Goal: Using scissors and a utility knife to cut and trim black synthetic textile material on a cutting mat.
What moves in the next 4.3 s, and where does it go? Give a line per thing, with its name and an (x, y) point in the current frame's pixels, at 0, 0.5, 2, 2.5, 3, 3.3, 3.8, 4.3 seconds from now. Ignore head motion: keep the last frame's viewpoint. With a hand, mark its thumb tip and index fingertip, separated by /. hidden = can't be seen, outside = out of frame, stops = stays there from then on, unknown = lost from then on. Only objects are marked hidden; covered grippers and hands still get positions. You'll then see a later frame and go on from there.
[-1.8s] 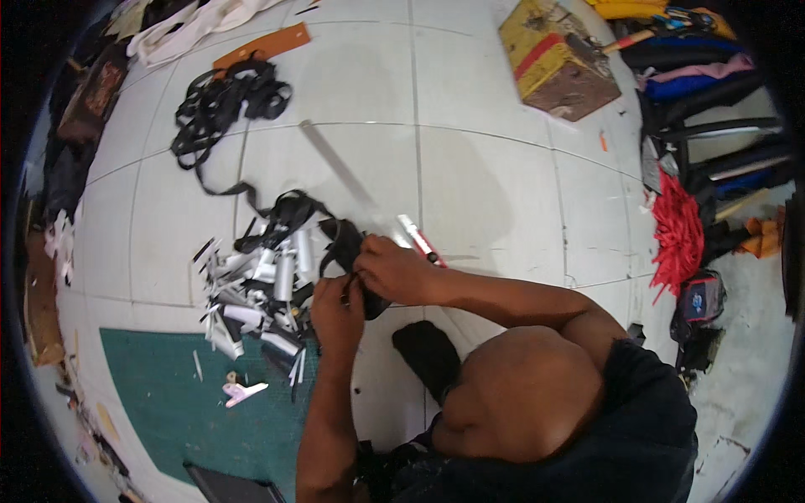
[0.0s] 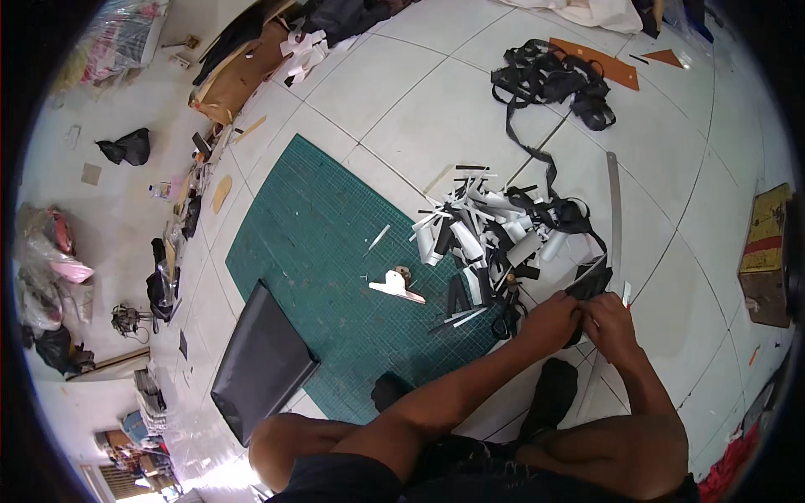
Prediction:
bundle of black fabric pieces: (589, 287) (591, 289) (589, 293) (589, 293) (589, 293) (589, 293) (592, 272) (605, 292)
black scissors: (508, 314) (508, 314) (514, 320) (571, 361) (605, 327) (654, 324) (665, 332) (659, 316)
left hand: (576, 314)/(573, 307) (586, 311)/(583, 308) (586, 271)/(588, 272) (594, 250)/(596, 249) (595, 240)/(597, 236) (586, 248)/(562, 207) (574, 304)/(562, 280) (584, 320)/(583, 304)
right hand: (586, 316)/(583, 301) (594, 319)/(596, 309) (510, 329)/(523, 314) (563, 406)/(586, 382) (591, 371)/(609, 365) (637, 355)/(649, 353) (642, 359)/(663, 345) (610, 297)/(615, 280)

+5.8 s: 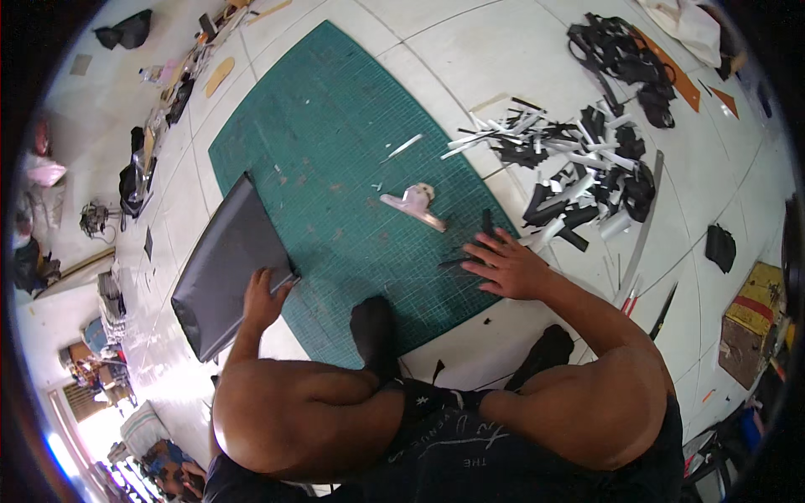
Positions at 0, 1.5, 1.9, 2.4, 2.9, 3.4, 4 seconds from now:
large metal bulldog clip: (415, 205) (455, 202) (391, 216) (430, 239) (368, 240) stops
folded black fabric sheet: (229, 267) (225, 262) (229, 259) (227, 261) (226, 259) (233, 250) (261, 236)
pile of black and white scraps: (572, 170) (480, 164) stops
left hand: (287, 281)/(273, 266) (289, 246)/(295, 234) (286, 246)/(294, 233) (286, 248)/(292, 237) (285, 248)/(287, 239) (294, 240)/(295, 233) (263, 312)/(249, 321)
right hand: (491, 276)/(477, 254) (473, 187)/(491, 186) (422, 216)/(437, 208) (460, 246)/(486, 237) (365, 233)/(375, 221) (306, 249)/(320, 225) (373, 173)/(382, 169)

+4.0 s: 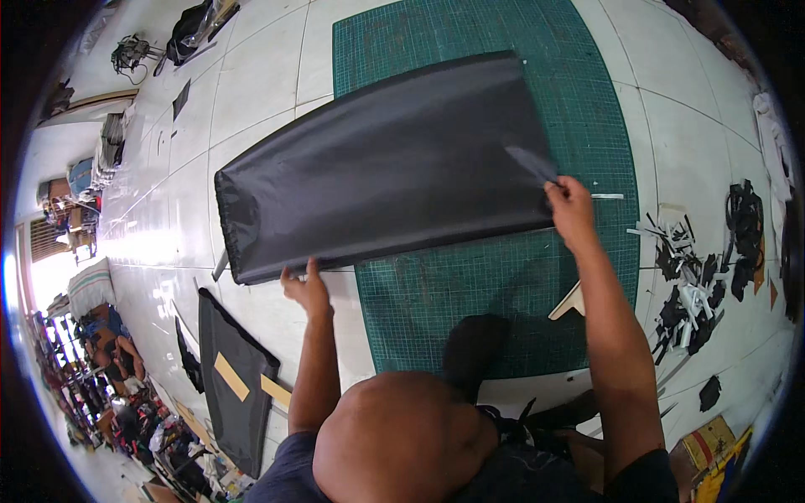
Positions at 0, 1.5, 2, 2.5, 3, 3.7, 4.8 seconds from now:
large metal bulldog clip: (570, 302) (578, 299) (536, 289) (523, 257) (438, 234) (429, 238) (365, 240)
folded black fabric sheet: (390, 170) (466, 156) (468, 156) (466, 158) (464, 154) stops
left hand: (325, 251)/(299, 252) (358, 233)/(369, 235) (364, 228)/(372, 235) (364, 229)/(370, 239) (368, 230)/(370, 241) (450, 244)/(447, 249) (358, 246)/(350, 260)
right hand: (557, 186)/(560, 185) (591, 301)/(596, 303) (540, 292)/(545, 293) (527, 277)/(519, 279) (437, 252)/(429, 258) (514, 237)/(518, 216) (511, 246)/(515, 218)

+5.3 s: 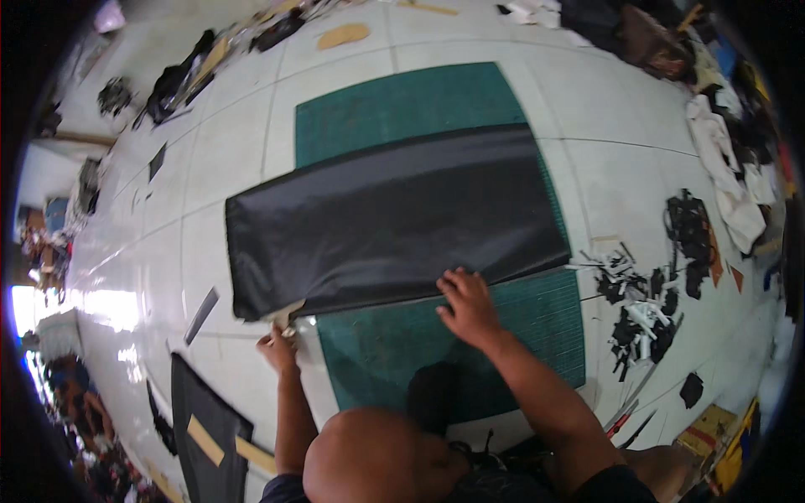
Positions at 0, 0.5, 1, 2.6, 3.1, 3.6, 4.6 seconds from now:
tan cardboard strip: (428, 8) (428, 8) (428, 8) (428, 8) (497, 27) (681, 168) (582, 339)
left hand: (274, 323)/(272, 334) (356, 190)/(333, 170) unknown
right hand: (441, 308)/(442, 280) (489, 233)/(497, 213) (608, 226)/(614, 216) (489, 46)/(501, 53) (536, 64)/(539, 61) (712, 240)/(715, 244) (596, 423)/(600, 430)

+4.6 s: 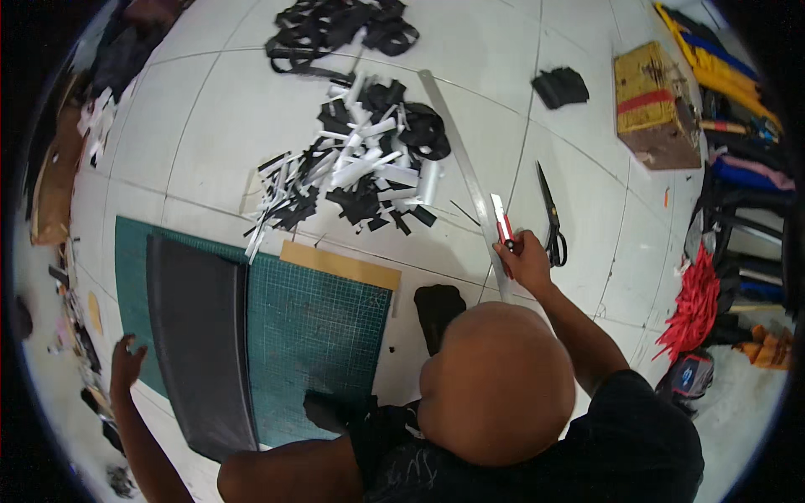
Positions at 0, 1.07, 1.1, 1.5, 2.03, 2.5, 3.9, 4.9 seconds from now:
tan cardboard strip: (340, 265) (340, 265) (340, 265) (340, 265) (340, 265) (340, 265) (340, 265) (180, 253)
long steel ruler: (469, 176) (515, 158) (502, 167) (165, 363) (253, 106) (196, 292) (202, 267) (197, 264)
red utility knife: (503, 224) (540, 240) (527, 246) (178, 406) (347, 47) (246, 271) (211, 176) (203, 187)
left hand: (139, 346)/(129, 333) (184, 291)/(166, 286) (180, 287)/(160, 283) (178, 278)/(160, 275) (175, 299)/(160, 297) (218, 402)/(208, 404) (194, 270)/(159, 260) (200, 272)/(159, 257)
right hand: (495, 249)/(514, 242) (507, 268)/(524, 257) (510, 271)/(528, 259) (198, 370)/(210, 367) (342, 88)/(351, 64) (260, 280)/(264, 257) (220, 190)/(231, 174) (168, 238)/(171, 224)

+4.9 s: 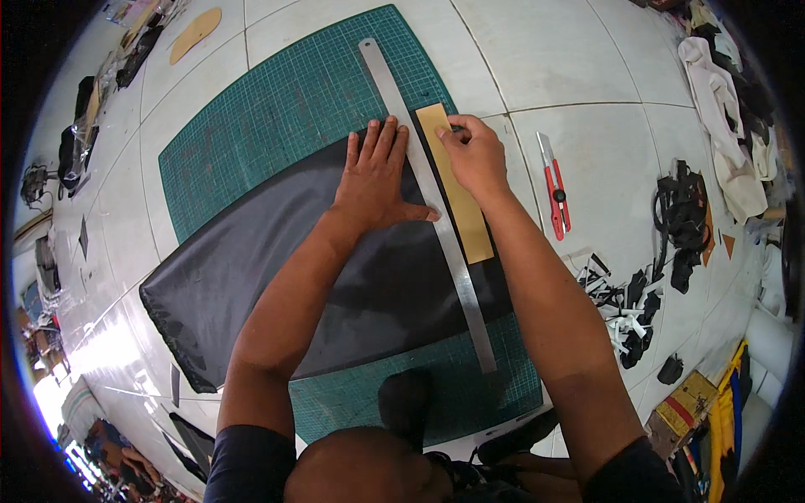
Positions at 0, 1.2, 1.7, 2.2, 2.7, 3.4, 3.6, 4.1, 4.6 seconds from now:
tan cardboard strip: (455, 185) (519, 267) (496, 321) (502, 326) (539, 315) (565, 369) stops
long steel ruler: (434, 201) (443, 217) (454, 235) (463, 242) (468, 246) (474, 253) (469, 251) (470, 265) (470, 265)
red utility knife: (555, 189) (555, 189) (555, 189) (555, 189) (555, 189) (555, 189) (546, 171) (436, 149) (423, 137)
left hand: (434, 219)/(400, 126) (424, 205)/(395, 117) (420, 204)/(393, 116) (419, 205)/(391, 115) (418, 205)/(393, 114) (426, 214)/(396, 130) (430, 222)/(401, 130) (429, 223)/(404, 135) unknown
right hand: (440, 133)/(452, 123) (515, 220)/(516, 210) (499, 319)/(505, 304) (498, 321)/(505, 304) (536, 305)/(540, 294) (552, 224)/(575, 210) (541, 191)/(562, 184) (433, 173)/(451, 168) (422, 158)/(438, 158)

